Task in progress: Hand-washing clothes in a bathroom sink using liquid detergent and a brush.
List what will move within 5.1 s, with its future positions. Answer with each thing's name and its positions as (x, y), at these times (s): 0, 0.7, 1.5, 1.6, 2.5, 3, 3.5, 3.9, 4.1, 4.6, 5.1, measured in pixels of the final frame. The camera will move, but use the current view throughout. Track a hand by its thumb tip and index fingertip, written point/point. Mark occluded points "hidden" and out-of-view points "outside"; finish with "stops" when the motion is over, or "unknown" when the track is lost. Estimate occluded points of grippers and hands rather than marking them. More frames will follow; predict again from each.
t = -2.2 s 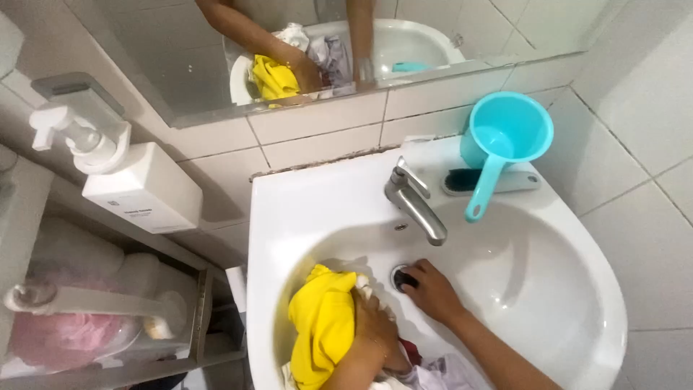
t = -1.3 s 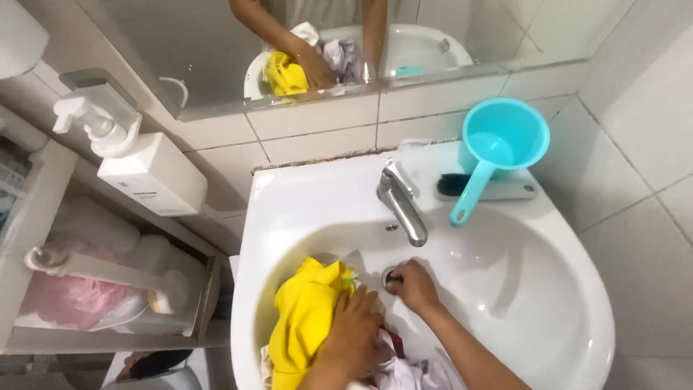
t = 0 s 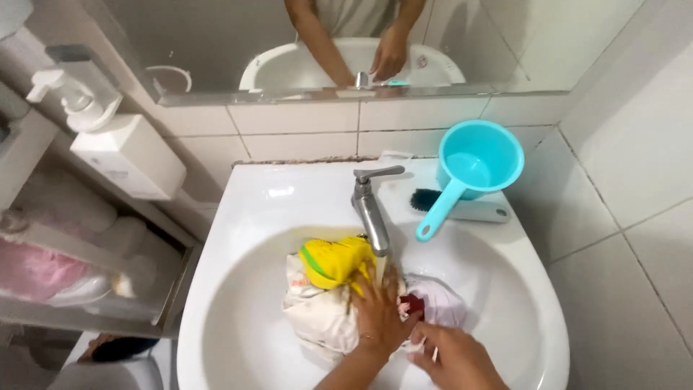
yellow garment with green trim: (338, 262) (317, 295) stops
white garment with red print: (322, 312) (309, 351) (263, 377) stops
left hand: (419, 317)/(387, 265) (283, 372)/(292, 341) outside outside unknown
right hand: (412, 352)/(419, 338) (378, 256)/(367, 251) (111, 368)/(126, 332) outside/(81, 361) unknown

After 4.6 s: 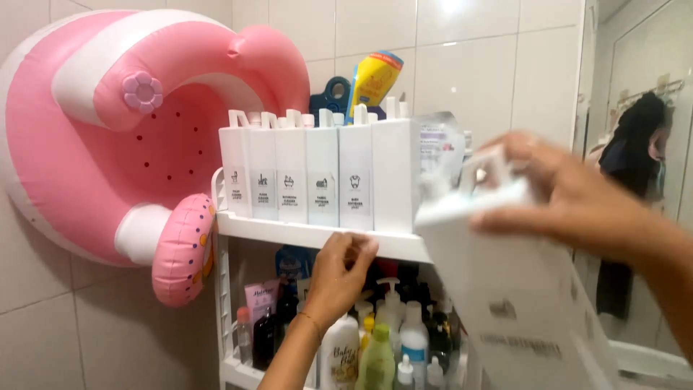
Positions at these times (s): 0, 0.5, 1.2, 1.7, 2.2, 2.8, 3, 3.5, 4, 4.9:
white liquid detergent bottle: (514, 298) outside outside outside outside outside outside outside outside outside
small white bottle cap: (431, 186) (439, 270) (354, 349) (228, 331) hidden hidden hidden hidden hidden hidden
left hand: (375, 245)/(371, 244) (454, 287)/(432, 244) (400, 361)/(370, 298) (255, 309)/(278, 295) outside outside outside outside outside outside
right hand: (486, 211)/(490, 170) (492, 334)/(488, 281) outside/(420, 357) outside/(348, 383) outside outside outside outside outside outside

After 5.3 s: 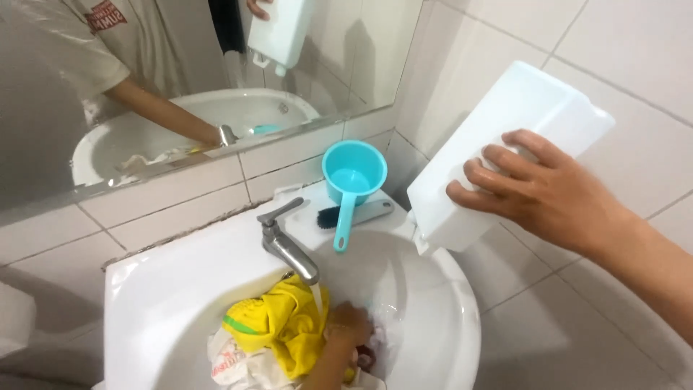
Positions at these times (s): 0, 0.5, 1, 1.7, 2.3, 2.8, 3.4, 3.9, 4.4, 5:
white liquid detergent bottle: (504, 154) (475, 161) (496, 168) (447, 252) (386, 304) (395, 313) (423, 270) (471, 226) (468, 204) (471, 199)
yellow garment with green trim: (284, 325) (267, 337) (268, 340) (269, 340) (270, 342) (266, 343) (264, 340) stops
white garment with red print: (244, 365) (209, 385) (209, 389) outside stops
lavender garment: (377, 336) (332, 388) (338, 387) outside stops
dark red garment: (366, 358) outside stops
left hand: (372, 316)/(362, 312) (332, 368)/(313, 342) (333, 364)/(312, 321) (331, 358)/(313, 317) (322, 341)/(320, 325) (324, 334)/(323, 326) (325, 332)/(326, 335) (327, 338)/(324, 330) stops
right hand: (505, 174)/(455, 180) (474, 171)/(431, 181) (485, 189)/(442, 193) (472, 271)/(416, 244) (401, 337)/(393, 283) (416, 341)/(408, 283) (426, 298)/(451, 251) (465, 247)/(443, 242) (457, 225)/(438, 231) (454, 223)/(442, 225)

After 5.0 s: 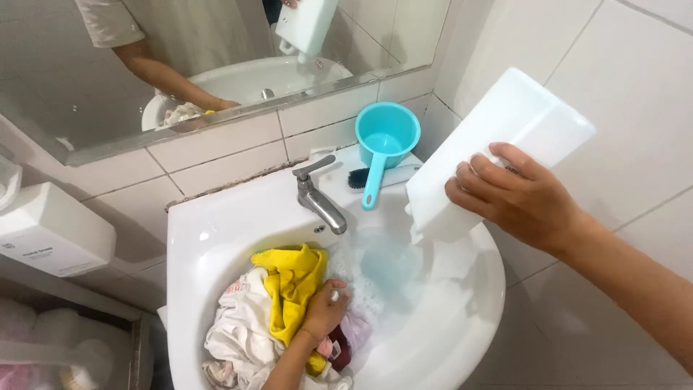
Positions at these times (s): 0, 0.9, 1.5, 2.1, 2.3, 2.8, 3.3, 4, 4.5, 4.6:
white liquid detergent bottle: (493, 157) (381, 274) (379, 275) (381, 274) (381, 274) (403, 250) (417, 225) (477, 205) (478, 188) (476, 189)
left hand: (348, 293)/(344, 287) (341, 284)/(348, 291) (341, 280)/(345, 291) (340, 279)/(343, 289) (341, 279)/(343, 290) (333, 269)/(345, 279) (348, 250)/(355, 246) (325, 180)/(327, 146) (329, 199)/(330, 196) (338, 207)/(338, 202)
right hand: (473, 181)/(460, 182) (391, 304)/(400, 256) (388, 307)/(398, 259) (388, 306)/(396, 258) (388, 306)/(396, 259) (412, 281)/(427, 241) (427, 261)/(450, 212) (468, 225)/(444, 223) (472, 206)/(445, 206) (471, 207)/(447, 207)

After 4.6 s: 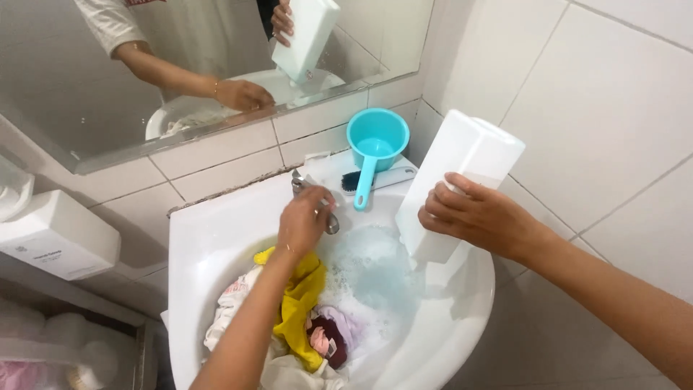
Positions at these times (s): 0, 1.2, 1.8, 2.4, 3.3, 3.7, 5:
white liquid detergent bottle: (457, 186) (460, 200) (434, 238) (377, 379) outside outside hidden
small white bottle cap: hidden (342, 311) (301, 354) outside outside outside hidden
left hand: (329, 209)/(328, 205) (331, 293)/(331, 304) (303, 343)/(297, 335) (265, 372)/(263, 351) outside outside unknown
right hand: (454, 204)/(430, 205) (447, 227)/(437, 228) (418, 258)/(401, 254) outside/(381, 317) outside outside unknown

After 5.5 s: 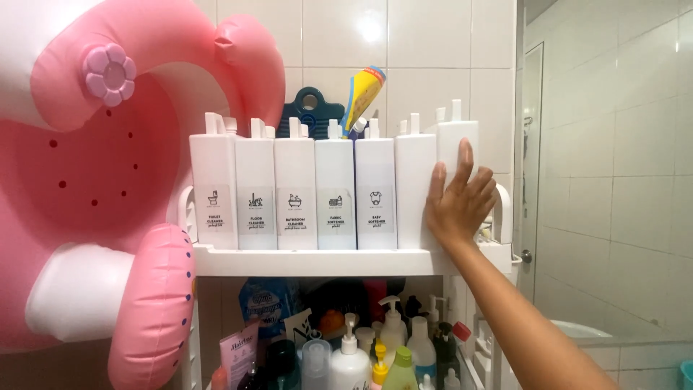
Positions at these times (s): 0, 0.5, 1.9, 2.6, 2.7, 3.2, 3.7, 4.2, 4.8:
small white bottle cap: (441, 114) (435, 128) hidden hidden hidden hidden hidden hidden hidden
right hand: (439, 169)/(468, 143) (426, 259)/(434, 223) outside outside outside outside outside outside outside

